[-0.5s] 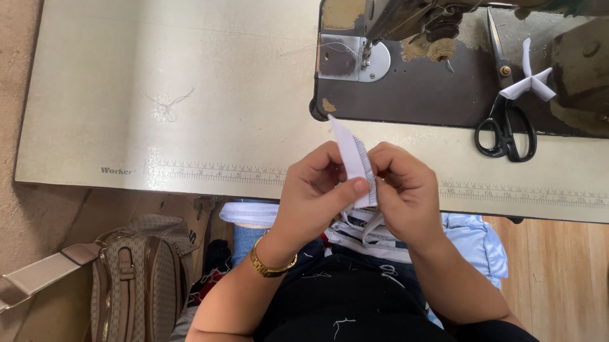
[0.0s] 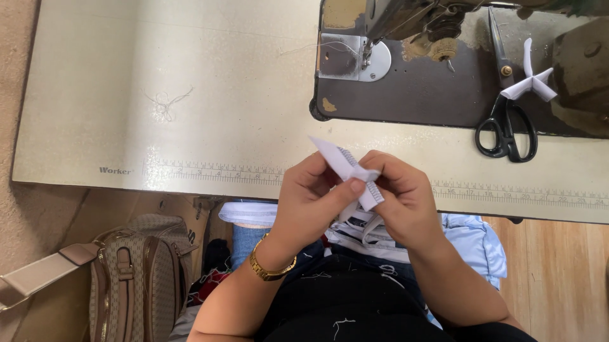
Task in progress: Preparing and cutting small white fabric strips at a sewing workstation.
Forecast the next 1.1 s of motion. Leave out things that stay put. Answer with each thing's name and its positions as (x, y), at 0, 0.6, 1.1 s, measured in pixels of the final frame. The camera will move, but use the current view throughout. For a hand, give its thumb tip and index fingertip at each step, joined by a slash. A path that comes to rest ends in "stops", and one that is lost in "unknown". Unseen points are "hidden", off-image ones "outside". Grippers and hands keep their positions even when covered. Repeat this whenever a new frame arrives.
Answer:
white folded fabric piece: (350, 171) (349, 171) (496, 113)
left hand: (362, 184)/(356, 174) (363, 183)/(352, 178) (341, 170)/(340, 147)
right hand: (356, 183)/(360, 190) (367, 175)/(368, 179) (511, 117)/(523, 116)

